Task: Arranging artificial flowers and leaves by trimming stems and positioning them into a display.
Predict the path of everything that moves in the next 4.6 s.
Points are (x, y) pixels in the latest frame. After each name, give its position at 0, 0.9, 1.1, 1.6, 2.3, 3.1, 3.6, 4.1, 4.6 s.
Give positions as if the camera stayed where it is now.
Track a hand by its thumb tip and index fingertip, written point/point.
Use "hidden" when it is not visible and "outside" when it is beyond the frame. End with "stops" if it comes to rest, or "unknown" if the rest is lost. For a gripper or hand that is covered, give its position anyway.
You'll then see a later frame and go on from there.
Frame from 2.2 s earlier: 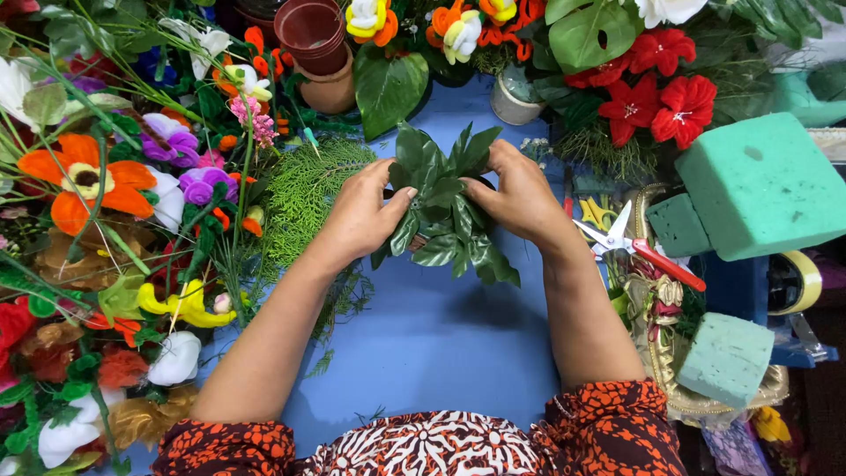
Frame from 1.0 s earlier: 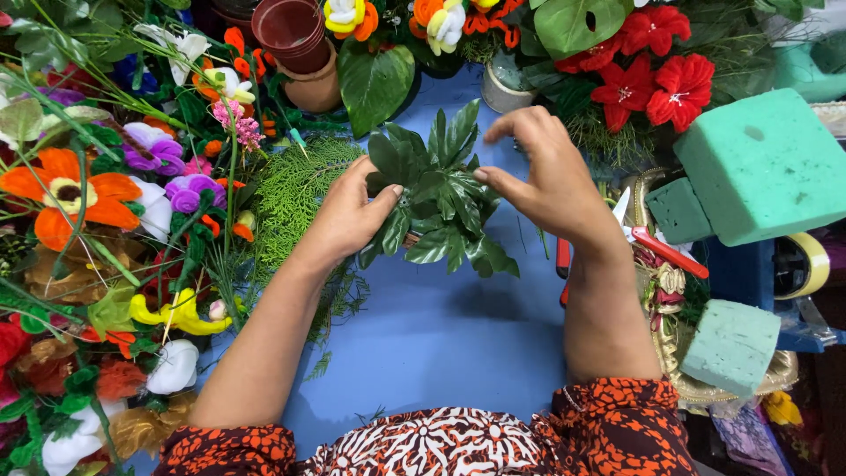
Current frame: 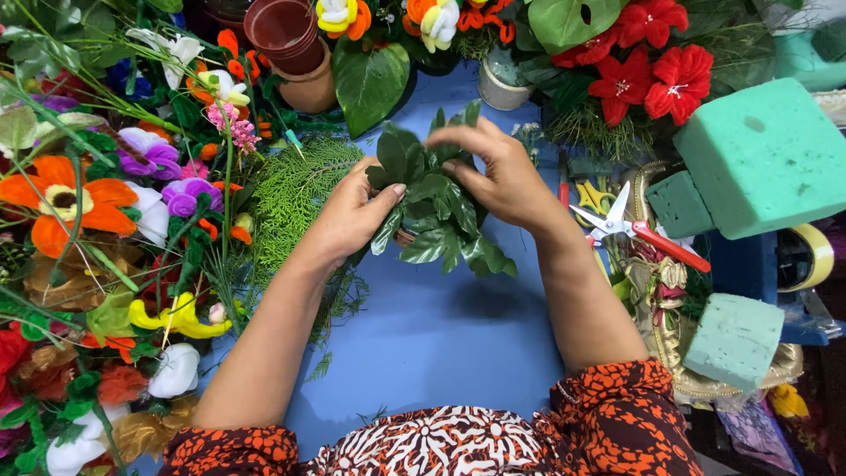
left hand: (398, 190)/(408, 176) (404, 187)/(405, 173) (403, 191)/(404, 174) (396, 188)/(394, 173) (411, 186)/(409, 170) (420, 196)/(413, 176) (416, 189)/(405, 174) (415, 190)/(409, 174) (414, 202)/(397, 182)
right hand: (448, 167)/(432, 140) (451, 181)/(428, 168) (447, 179)/(432, 168) (438, 183)/(431, 170) (453, 183)/(460, 171) (443, 208)/(439, 172) (461, 194)/(455, 174) (491, 164)/(497, 152) (516, 209)/(527, 200)

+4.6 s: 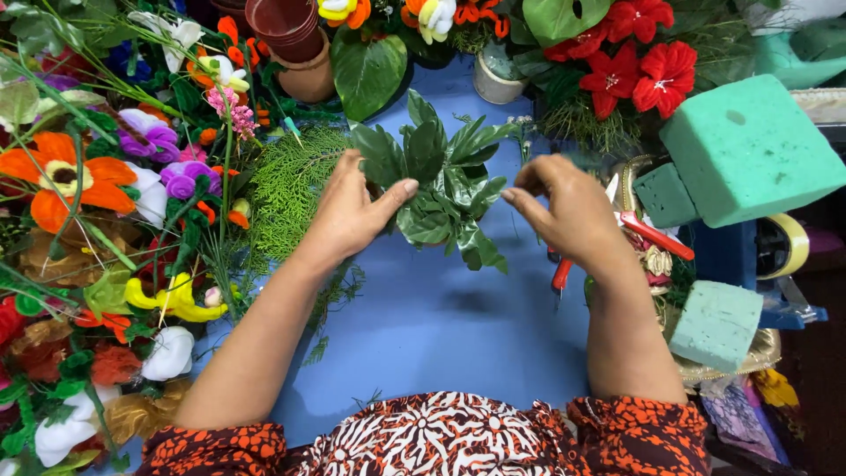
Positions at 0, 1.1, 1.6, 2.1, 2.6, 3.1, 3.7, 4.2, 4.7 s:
left hand: (411, 186)/(394, 168) (397, 227)/(414, 201) (403, 229)/(424, 193) (402, 243)/(417, 202) (412, 234)/(427, 206) (402, 239)/(430, 205) stops
right hand: (509, 194)/(520, 186) (462, 217)/(454, 195) (466, 226)/(451, 195) (460, 219)/(435, 202) (457, 232)/(456, 195) (450, 224)/(440, 209) (455, 225)/(447, 202) (451, 229)/(441, 222) (493, 206)/(457, 195)

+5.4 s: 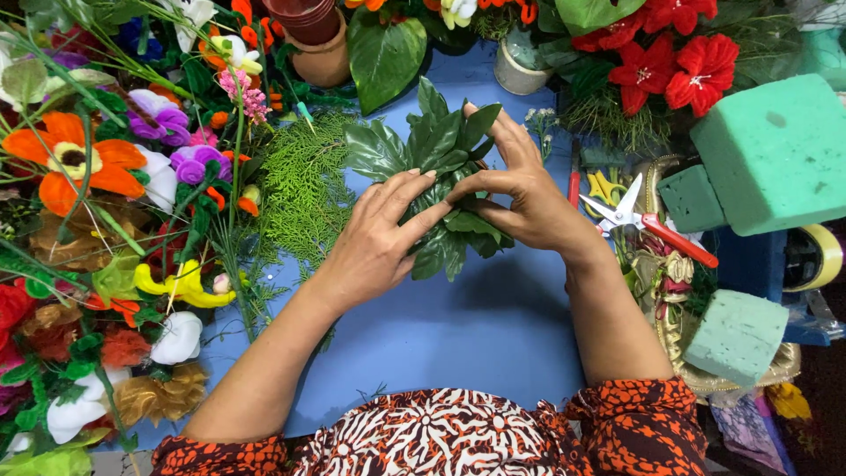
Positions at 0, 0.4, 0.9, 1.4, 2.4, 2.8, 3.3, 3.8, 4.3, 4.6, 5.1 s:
left hand: (413, 240)/(449, 202) (408, 243)/(439, 202) (406, 242)/(438, 200) (407, 250)/(438, 188) (414, 257)/(426, 164) (390, 204)/(404, 176) (398, 214)/(393, 216) (381, 203)/(379, 197) (429, 186)/(432, 171) (425, 190)/(421, 176) (423, 204)/(423, 183)
right hand: (467, 204)/(447, 192) (463, 198)/(443, 194) (471, 191)/(461, 184) (505, 180)/(482, 178) (472, 190)/(493, 185) (480, 183)/(501, 180) (469, 199)/(494, 181) (472, 197)/(489, 176) (503, 169)/(536, 104) (454, 193)/(446, 168) (460, 171)/(460, 167)

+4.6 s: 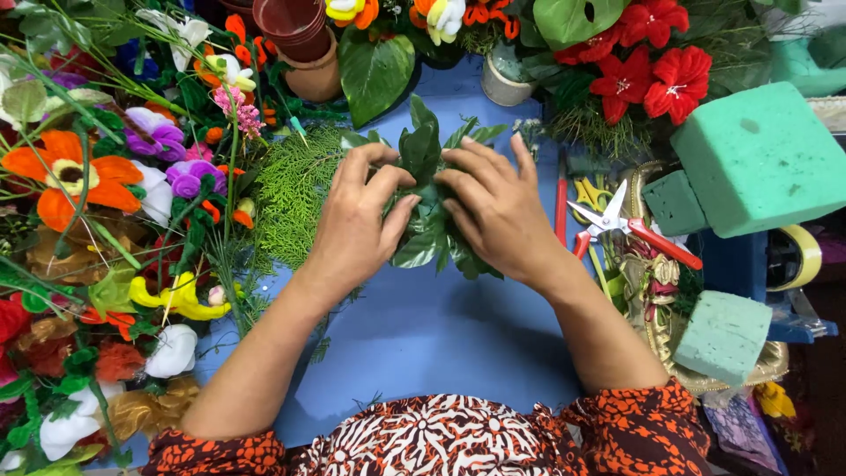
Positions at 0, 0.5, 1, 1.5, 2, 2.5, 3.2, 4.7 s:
left hand: (414, 197)/(410, 185) (413, 212)/(413, 191) (409, 209)/(414, 191) (411, 215)/(414, 195) (410, 222)/(414, 192) (405, 222)/(410, 193) (401, 218)/(407, 189) (414, 198)/(427, 194)
right hand: (443, 200)/(434, 177) (449, 179)/(448, 175) (449, 180)/(441, 170) (450, 183)/(429, 172) (445, 179)/(411, 160) (444, 197)/(449, 175) (455, 212)/(462, 211) (440, 201)/(434, 193)

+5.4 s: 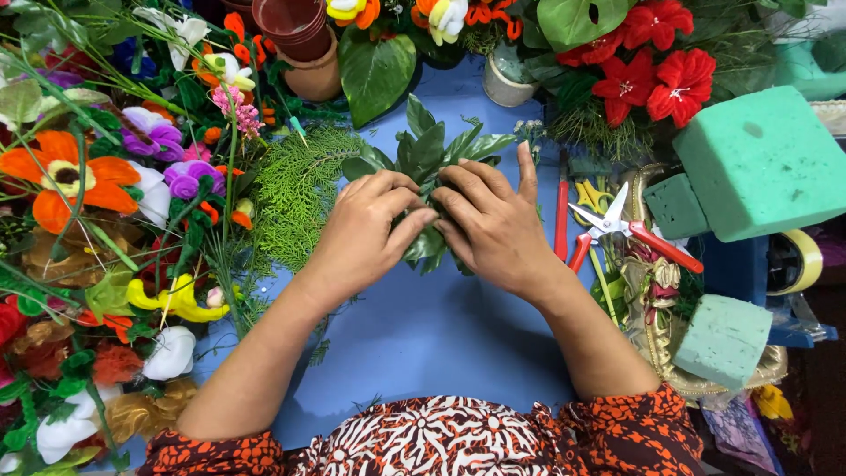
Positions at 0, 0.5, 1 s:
left hand: (427, 215)/(423, 210) (430, 231)/(424, 193) (424, 239)/(427, 187)
right hand: (434, 216)/(438, 195) (440, 222)/(441, 184) (477, 214)/(474, 161)

